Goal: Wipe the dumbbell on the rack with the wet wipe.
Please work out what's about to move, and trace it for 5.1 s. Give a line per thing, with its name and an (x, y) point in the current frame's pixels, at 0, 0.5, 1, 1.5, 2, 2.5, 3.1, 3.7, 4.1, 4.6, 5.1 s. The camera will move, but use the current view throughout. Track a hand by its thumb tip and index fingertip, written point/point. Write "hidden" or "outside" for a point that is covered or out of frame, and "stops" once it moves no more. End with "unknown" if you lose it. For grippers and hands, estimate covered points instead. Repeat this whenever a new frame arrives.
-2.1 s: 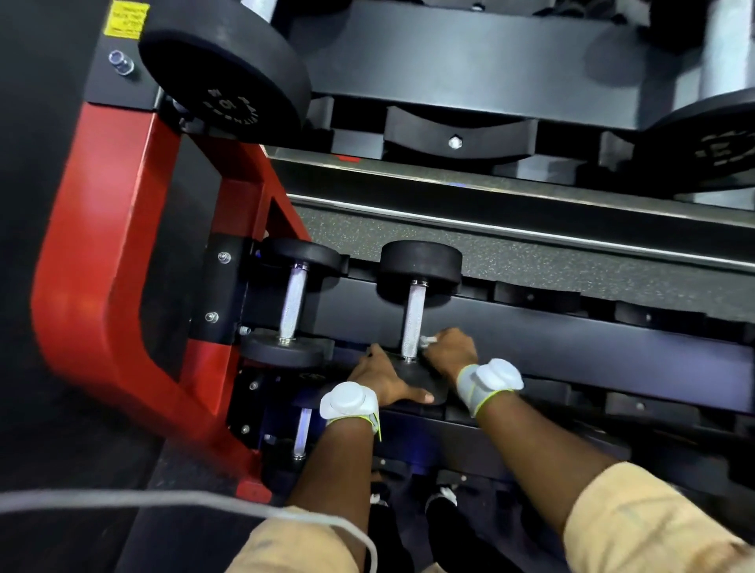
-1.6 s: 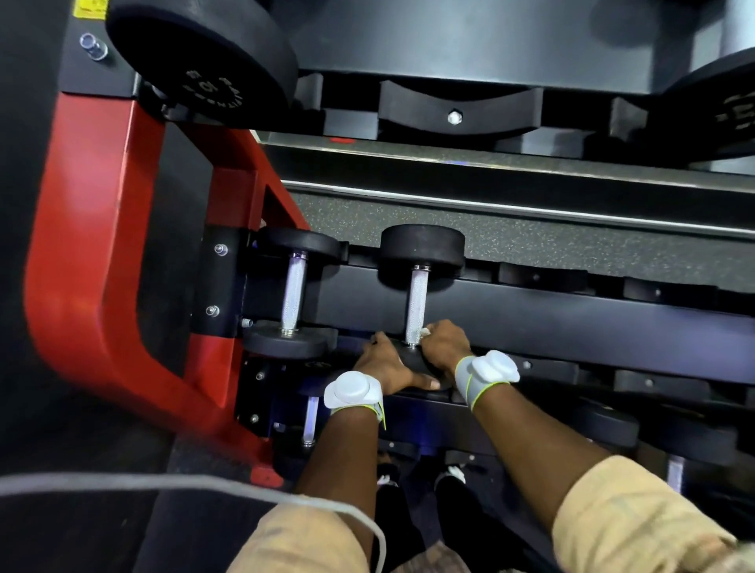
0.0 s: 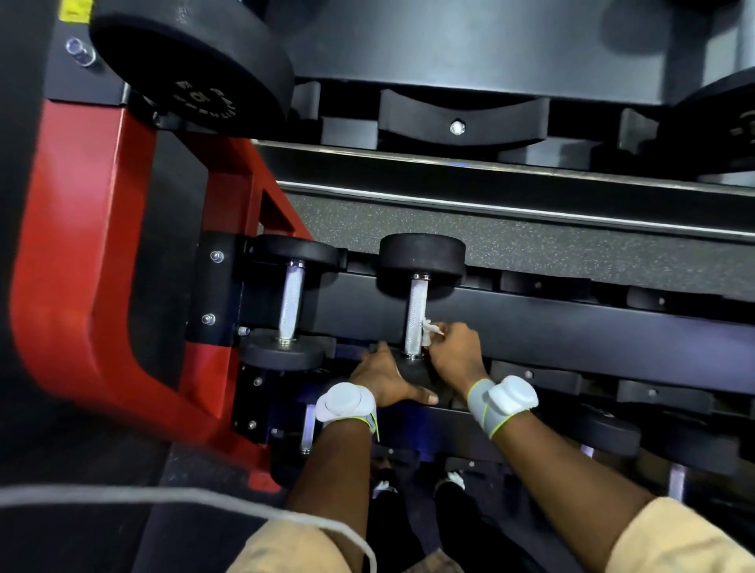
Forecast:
white wet wipe: (429, 331) (407, 306) (406, 308) (406, 310) (406, 312) (446, 291) (435, 286) (413, 284) (407, 305) (399, 331) (408, 320)
right hand: (432, 336)/(427, 339) (422, 320)/(405, 312) (416, 315)/(412, 317) (414, 315)/(410, 313) (439, 331)/(403, 323) (451, 303)/(448, 289) (426, 292)/(424, 298) (422, 298)/(408, 294) (411, 284)/(412, 288) (410, 322)/(409, 320) (419, 331)/(410, 328)

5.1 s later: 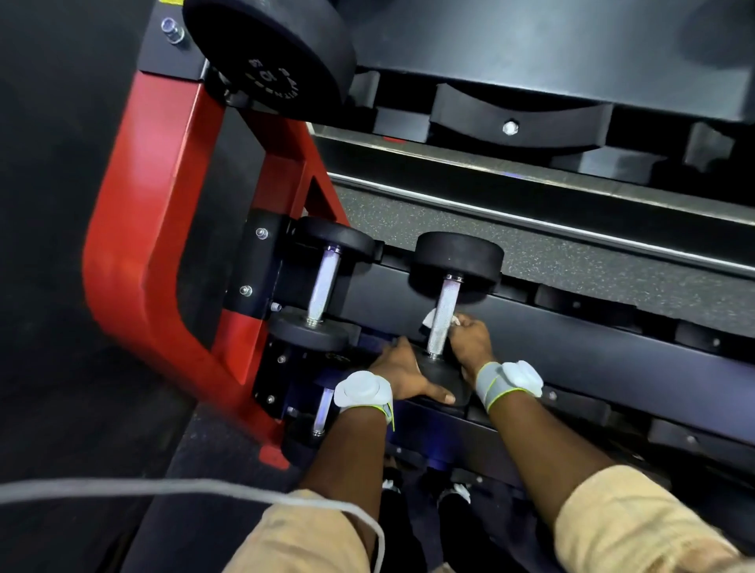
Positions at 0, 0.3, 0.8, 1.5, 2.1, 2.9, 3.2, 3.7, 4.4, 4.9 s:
white wet wipe: (434, 319) (454, 341) (315, 285) hidden hidden (306, 272) (306, 277) (298, 296) (321, 312) (324, 315)
left hand: (456, 402)/(407, 344) (451, 400)/(407, 346) (323, 325)/(282, 292) (333, 342)/(278, 307) (333, 343)/(284, 308) (333, 341)/(283, 307) (332, 341)/(283, 307) (332, 342)/(283, 306) (327, 351)/(281, 299) (329, 351)/(283, 299)
right hand: (443, 332)/(434, 327) (461, 345)/(450, 346) (327, 288)/(318, 281) (289, 301)/(301, 303) (294, 306)/(304, 308) (314, 287)/(308, 283) (320, 280)/(314, 275) (314, 304)/(300, 293) (318, 315)/(317, 316) (320, 318)/(322, 320)

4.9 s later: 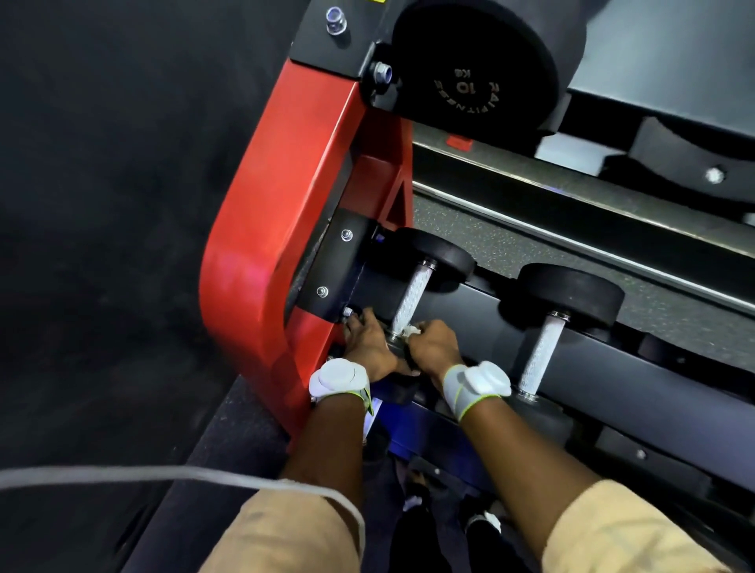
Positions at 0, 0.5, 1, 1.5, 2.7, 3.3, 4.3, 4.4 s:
white wet wipe: (410, 332) (427, 291) (424, 277) (427, 278) hidden (383, 320) (389, 302) (390, 304)
right hand: (408, 335)/(407, 336) (426, 297)/(425, 299) (422, 283)/(425, 280) (427, 275)/(428, 283) (412, 284)/(409, 284) (398, 333)/(390, 323) (403, 307)/(400, 308) (399, 321)/(396, 320)

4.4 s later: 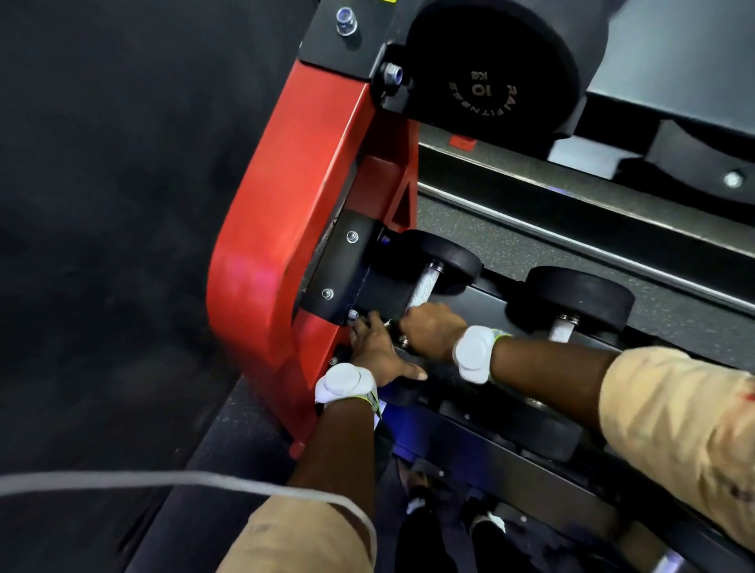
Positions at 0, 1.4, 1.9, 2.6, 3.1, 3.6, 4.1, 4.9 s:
white wet wipe: (398, 307) (421, 337) (416, 323) (429, 317) (431, 299) (437, 290) (444, 290) (407, 309)
right hand: (406, 325)/(403, 323) (418, 341)/(406, 337) (423, 329)/(409, 324) (428, 318)/(418, 312) (433, 303)/(425, 296) (437, 294)/(436, 288) (440, 286)/(446, 286) (432, 328)/(403, 305)

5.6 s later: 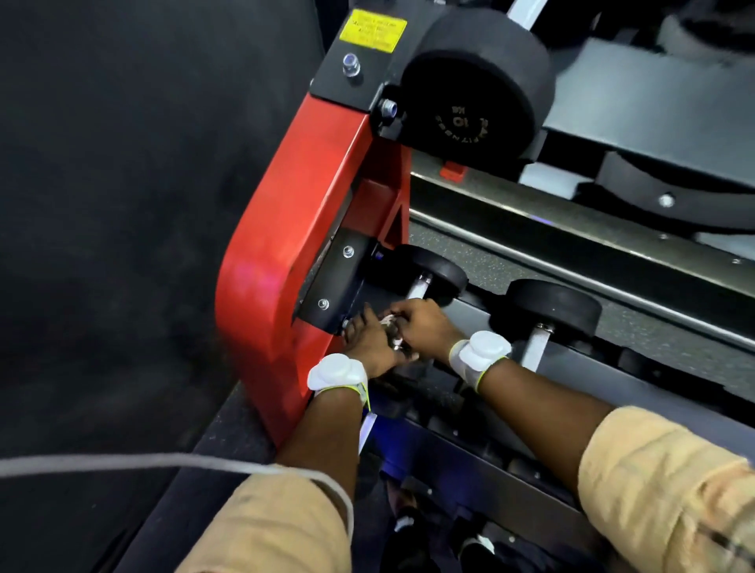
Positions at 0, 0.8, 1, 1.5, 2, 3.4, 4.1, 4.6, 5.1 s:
white wet wipe: (390, 323) (543, 99) (571, 24) hidden hidden hidden hidden (493, 83) (516, 69)
left hand: (415, 358)/(363, 305) (503, 132)/(500, 119) (506, 65)/(534, 52) outside (445, 0)/(435, 24) outside/(420, 20) outside/(432, 25) outside/(430, 19) outside/(431, 26)
right hand: (399, 324)/(383, 318) (537, 127)/(536, 122) (558, 57)/(568, 52) (524, 42)/(489, 31) (537, 36)/(503, 53) (521, 37)/(493, 60) (553, 67)/(495, 51) (497, 90)/(479, 109) (516, 73)/(505, 93)

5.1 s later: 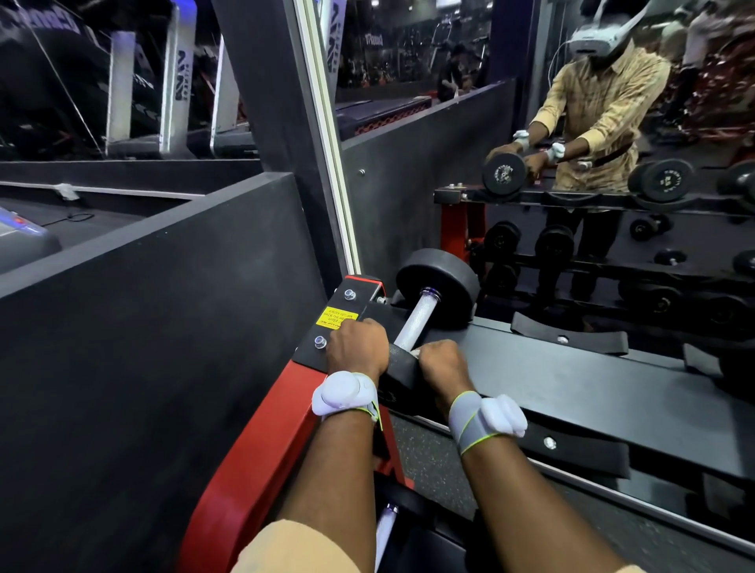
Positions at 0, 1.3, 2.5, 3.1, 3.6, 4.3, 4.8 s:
white wet wipe: (415, 352) hidden hidden hidden hidden (407, 308) (424, 302)
right hand: (414, 356)/(412, 365) (423, 334)/(395, 339) (416, 336)/(385, 333) (417, 331)/(390, 329) (415, 322)/(396, 322) (423, 300)/(422, 308) (438, 330)/(406, 299)

